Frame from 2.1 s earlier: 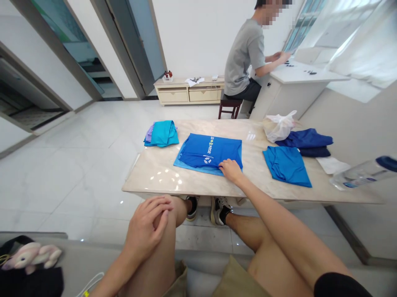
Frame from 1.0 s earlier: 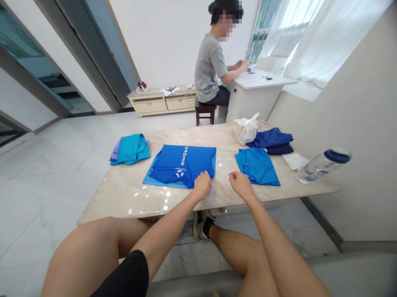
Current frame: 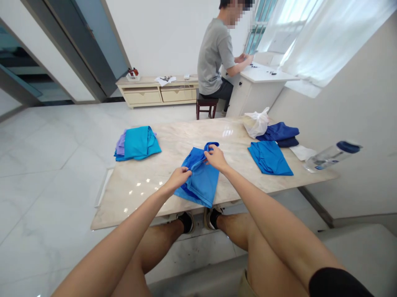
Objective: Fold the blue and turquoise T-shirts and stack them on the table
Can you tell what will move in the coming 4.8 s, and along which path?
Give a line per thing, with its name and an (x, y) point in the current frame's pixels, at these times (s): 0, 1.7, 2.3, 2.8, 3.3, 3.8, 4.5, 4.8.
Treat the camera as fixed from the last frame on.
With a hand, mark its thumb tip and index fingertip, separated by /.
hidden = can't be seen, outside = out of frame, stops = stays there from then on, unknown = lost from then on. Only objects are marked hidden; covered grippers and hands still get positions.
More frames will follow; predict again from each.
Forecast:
two-tone blue T-shirt with 2025 print: (200, 177) (197, 157) (202, 186) (195, 186) (185, 185) (146, 141) (132, 145) (132, 145)
left hand: (191, 173)/(190, 176) (178, 153)/(172, 154) (181, 175)/(177, 170) (163, 166)/(165, 167) (120, 172)/(125, 173) (94, 178)/(100, 179) (146, 170)/(149, 171) (186, 167)/(186, 168)
right hand: (205, 152)/(206, 147) (220, 148)/(223, 149) (215, 170)/(221, 171) (206, 178)/(209, 179) (192, 173)/(196, 174) (131, 125)/(135, 118) (242, 175)/(240, 173) (285, 198)/(284, 198)

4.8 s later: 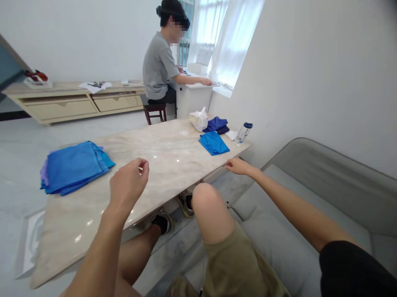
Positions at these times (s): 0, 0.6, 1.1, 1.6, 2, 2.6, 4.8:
bright blue T-shirt with PEAK logo: (214, 143) (212, 142) (208, 133) (180, 196) (193, 205) (185, 196) (174, 97)
left hand: (147, 165)/(148, 167) (166, 165)/(166, 168) (166, 166)/(165, 166) (189, 164)/(179, 156) (181, 159)/(173, 155) (118, 217)/(117, 208) unknown
right hand: (226, 167)/(226, 167) (214, 148)/(216, 147) (214, 118)/(214, 121) (192, 139)/(189, 145) (180, 179)/(175, 167) (224, 152)/(212, 147) (319, 23)/(293, 45)

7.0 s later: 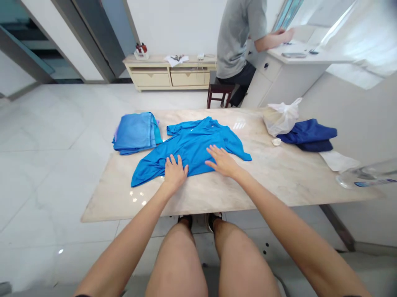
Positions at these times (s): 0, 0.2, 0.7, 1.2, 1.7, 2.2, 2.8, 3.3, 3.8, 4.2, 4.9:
bright blue T-shirt with PEAK logo: (194, 148) (197, 165) (205, 176) (207, 173) (207, 159) (214, 182) (214, 186) (210, 193) (206, 193) (211, 178) (212, 170)
left hand: (186, 165)/(178, 156) (191, 197)/(187, 189) (176, 196)/(175, 182) (181, 152)/(177, 143) (183, 148)/(179, 139) (181, 196)/(177, 187) (169, 170)/(162, 159) (167, 198)/(160, 187) (171, 187)/(165, 174) (181, 159)/(176, 148) (185, 168)/(183, 154)
right hand: (208, 161)/(206, 148) (231, 189)/(224, 185) (238, 204)/(234, 190) (228, 159)/(234, 150) (228, 153)/(233, 146) (248, 208)/(252, 207) (242, 185)/(245, 173) (276, 202)/(278, 202) (244, 188)/(250, 177) (239, 157)/(246, 149) (235, 167)/(235, 154)

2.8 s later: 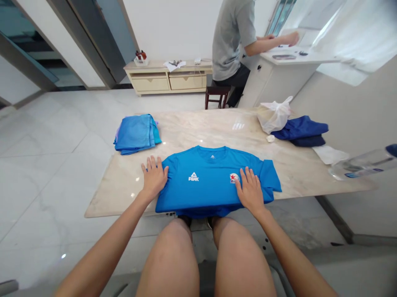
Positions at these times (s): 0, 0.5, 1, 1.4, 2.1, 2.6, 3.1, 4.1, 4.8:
bright blue T-shirt with PEAK logo: (211, 183) (207, 189) (204, 190) (208, 175) (209, 168) stops
left hand: (168, 168)/(162, 158) (167, 194)/(159, 185) (170, 184)/(165, 173) (180, 158)/(174, 148) (182, 166)/(180, 153) (176, 224)/(187, 216) outside/(172, 266) (174, 276)/(167, 241) outside/(125, 278)
right hand: (237, 180)/(240, 169) (269, 195)/(272, 195) (239, 184)/(245, 174) (235, 155)/(241, 148) (230, 164)/(230, 152) (235, 221)/(224, 211) outside outside/(248, 281) outside/(234, 275)

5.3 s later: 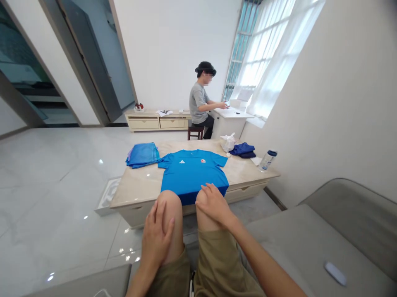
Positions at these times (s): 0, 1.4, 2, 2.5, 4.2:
left hand: (170, 218)/(164, 200) (171, 186)/(175, 192) (178, 186)/(182, 193) (175, 181)/(178, 184) (161, 182)/(162, 177)
right hand: (198, 202)/(201, 186) (210, 177)/(204, 187) (209, 179)/(202, 188) (207, 179)/(204, 181) unknown

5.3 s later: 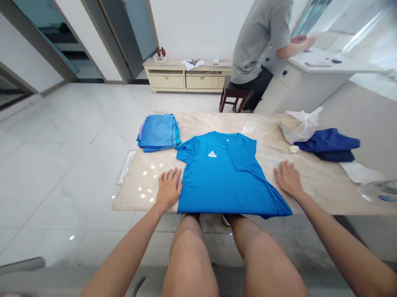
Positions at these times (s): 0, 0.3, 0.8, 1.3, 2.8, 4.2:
bright blue T-shirt with PEAK logo: (225, 176) (225, 176) (220, 176) (219, 176) (213, 182) (220, 163)
left hand: (179, 181)/(182, 171) (179, 181)/(182, 172) (177, 153)/(173, 156) (192, 144)/(191, 146) (196, 204)/(198, 192) (174, 139)/(168, 140)
right hand: (273, 168)/(277, 162) (279, 173)/(282, 167) (279, 173)/(281, 167) (279, 173)/(282, 167) (277, 210)/(279, 209) (278, 139)/(280, 138)

